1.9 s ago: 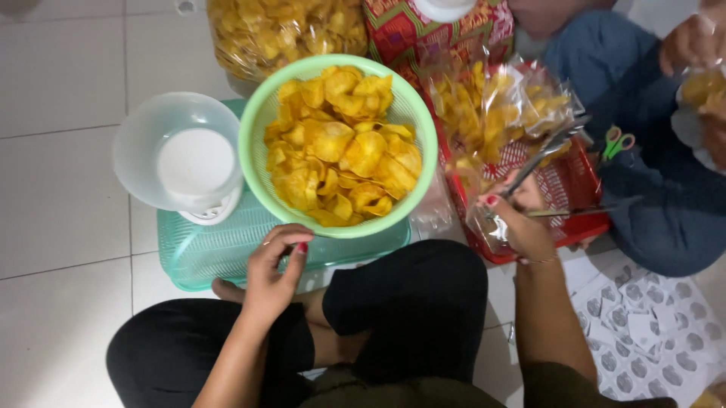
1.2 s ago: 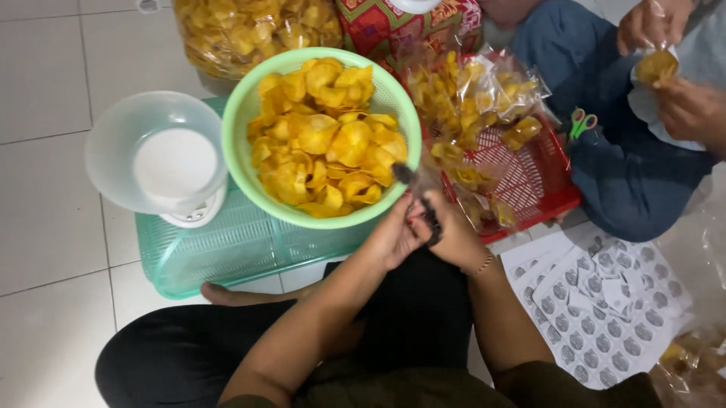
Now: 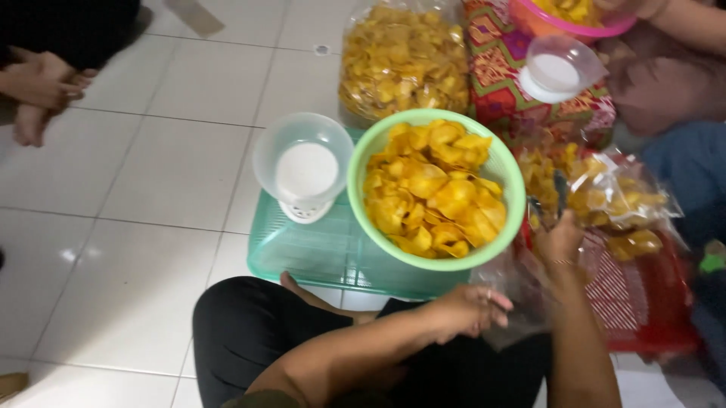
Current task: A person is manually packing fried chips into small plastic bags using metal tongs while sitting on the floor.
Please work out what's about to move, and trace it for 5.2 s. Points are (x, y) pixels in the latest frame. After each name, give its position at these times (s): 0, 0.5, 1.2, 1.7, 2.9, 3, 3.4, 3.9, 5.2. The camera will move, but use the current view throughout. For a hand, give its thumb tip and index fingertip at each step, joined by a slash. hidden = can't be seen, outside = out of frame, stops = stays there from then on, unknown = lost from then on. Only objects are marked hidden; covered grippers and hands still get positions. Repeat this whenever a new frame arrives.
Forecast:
metal tongs: (552, 204) (617, 220) (505, 172) (488, 196) (442, 211) (438, 213) (445, 201) (405, 223) (428, 198)
small clear plastic bag: (513, 297) (417, 206) (381, 206) (387, 194) (375, 221) (367, 226) (360, 246) (361, 261) (278, 208)
left hand: (499, 319)/(508, 306) (369, 212)/(386, 192) (338, 216)/(348, 197) (348, 194)/(354, 164) (375, 224)/(356, 223) (376, 232)/(356, 225) (368, 243)/(359, 234) (374, 257)/(366, 241) (356, 220)/(315, 172)
right hand: (542, 228)/(557, 221) (561, 231)/(560, 217) (473, 202)/(464, 192) (433, 199)/(455, 188) (394, 211)/(416, 201) (390, 219)/(409, 205) (392, 222)/(406, 206) (378, 250)/(387, 224) (369, 228)/(384, 221)

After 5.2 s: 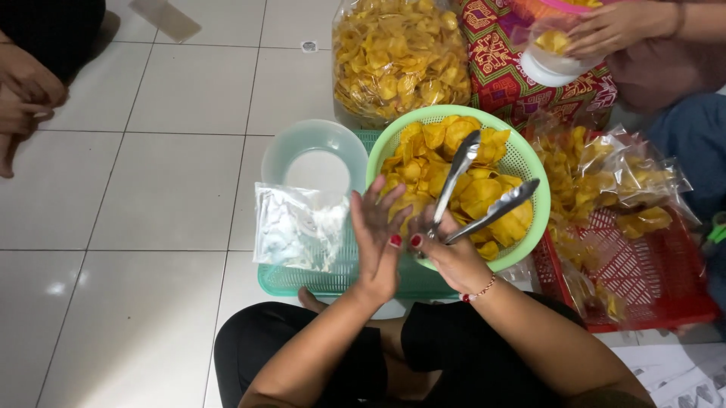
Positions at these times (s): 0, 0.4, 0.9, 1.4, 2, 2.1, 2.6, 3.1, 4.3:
metal tongs: (467, 202) (461, 211) (440, 209) (458, 190) (469, 201) (467, 200) (468, 207) (466, 207) (474, 214)
small clear plastic bag: (312, 227) (380, 225) (337, 244) (351, 270) (381, 215) (383, 218) (378, 220) (356, 211) (365, 224)
left hand: (399, 232)/(352, 186) (398, 234)/(357, 179) (399, 242)/(367, 192) (401, 237)/(377, 196) (398, 235)/(364, 180) (402, 239)/(368, 180) (407, 235)/(379, 181) (371, 214)/(339, 166) (370, 208)/(364, 185)
right hand: (407, 238)/(421, 229) (405, 237)/(426, 216) (413, 227)/(447, 214) (422, 230)/(432, 214) (428, 234)/(428, 220) (428, 233)/(422, 215) (427, 237)/(410, 207) (430, 240)/(407, 211) (437, 242)/(417, 222)

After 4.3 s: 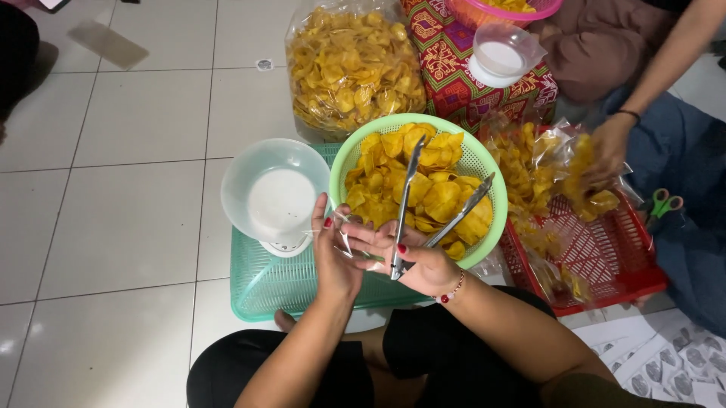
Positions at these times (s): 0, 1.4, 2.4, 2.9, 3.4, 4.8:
metal tongs: (427, 215) (434, 218) (421, 182) (436, 174) (479, 196) (425, 236)
small clear plastic bag: (323, 236) (312, 221) (283, 216) (258, 209) (267, 212) (292, 205)
left hand: (327, 219)/(322, 196) (322, 218)/(309, 193) (291, 213)/(281, 191) (260, 211)/(256, 191) (266, 208)/(264, 189) (292, 203)/(298, 190)
right hand: (395, 247)/(374, 229) (396, 248)/(384, 240) (418, 227)/(416, 176) (455, 188)/(450, 168) (494, 219)/(494, 188) (452, 238)/(432, 215)

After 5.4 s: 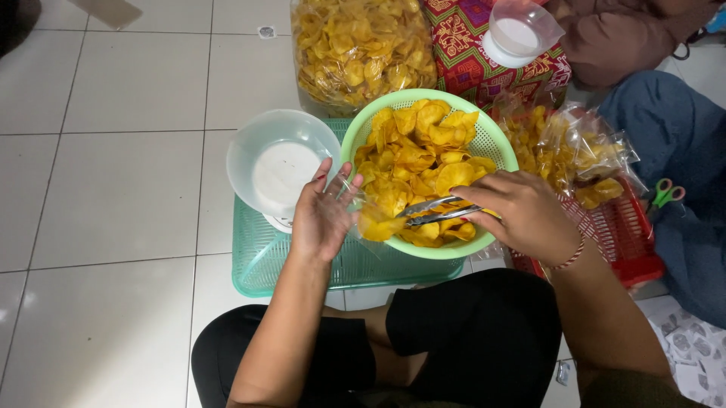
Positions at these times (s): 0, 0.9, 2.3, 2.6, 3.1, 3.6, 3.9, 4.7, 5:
metal tongs: (437, 211) (385, 209) (412, 187) (422, 194) (443, 185) (443, 187) (447, 183) (409, 209) (418, 208)
small clear plastic bag: (312, 193) (292, 175) (299, 179) (366, 187) (382, 178) (383, 178) (391, 178) (348, 195) (364, 202)
round yellow fried chip: (379, 224) (326, 189) (305, 182) (371, 188) (380, 177) (385, 180) (389, 178) (360, 207) (366, 204)
left hand: (323, 181)/(331, 161) (342, 190)/(331, 168) (328, 187)/(338, 168) (382, 195)/(386, 210) (367, 192)/(386, 204) (387, 200)/(384, 218) (404, 209)/(393, 225) (343, 199)/(334, 163) (351, 200)/(338, 166)
right hand: (472, 214)/(458, 192) (405, 220)/(408, 199) (428, 219)/(411, 201) (414, 228)/(404, 209) (417, 221)/(419, 224) (419, 223)/(425, 219) (425, 226)/(431, 210) (404, 245)/(410, 242) (402, 230)/(410, 207)

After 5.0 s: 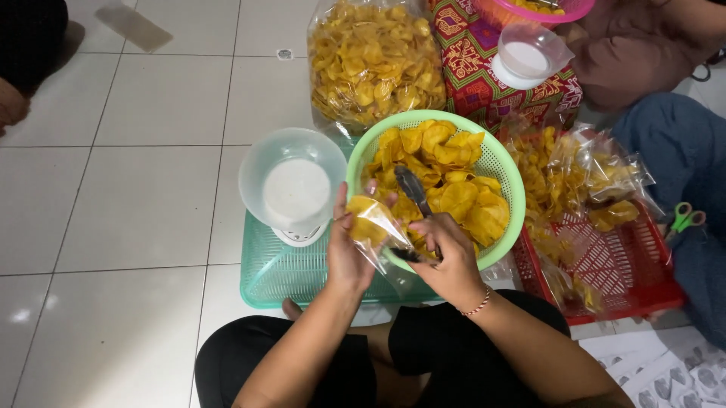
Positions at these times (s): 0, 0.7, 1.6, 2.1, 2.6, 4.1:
metal tongs: (417, 224) (423, 227) (427, 220) (454, 229) (393, 250) (402, 241)
small clear plastic bag: (365, 218) (374, 230) (375, 226) (302, 201) (299, 197) (305, 191)
round yellow fried chip: (369, 220) (373, 227) (373, 225) (309, 202) (321, 207) (333, 206)
left hand: (353, 215)/(342, 182) (366, 218)/(358, 187) (365, 214)/(356, 190) (279, 193)/(280, 169) (293, 199)/(290, 170) (357, 243)/(322, 177)
right hand: (402, 246)/(409, 223) (402, 245)/(408, 244) (413, 234)/(421, 240) (496, 235)/(437, 217) (411, 275)/(399, 250) (413, 262)/(410, 238)

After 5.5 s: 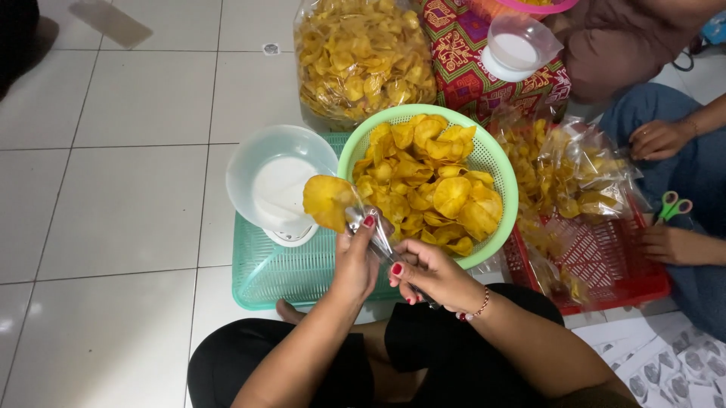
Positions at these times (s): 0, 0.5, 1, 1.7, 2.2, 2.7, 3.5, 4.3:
metal tongs: (386, 252) (376, 241) (427, 209) (418, 211) (425, 203) (437, 277) (404, 272) (459, 217)
small clear plastic bag: (320, 195) (285, 190) (347, 200) (336, 215) (332, 216) (320, 211) (359, 220) (338, 208)
round yellow fried chip: (330, 201) (291, 190) (350, 199) (336, 210) (333, 209) (319, 203) (354, 211) (323, 192)
left hand: (370, 222)/(372, 213) (290, 193)/(307, 173) (308, 197)/(321, 170) (296, 204)/(311, 176) (291, 202)/(312, 177) (272, 194)/(305, 166) (326, 214)/(346, 177) (295, 196)/(342, 172)
right hand: (396, 264)/(387, 256) (400, 267)/(389, 250) (423, 241)/(412, 229) (400, 249)/(398, 246) (409, 247)/(415, 212) (467, 316)/(446, 262) (409, 296)/(411, 267) (443, 261)/(437, 231)

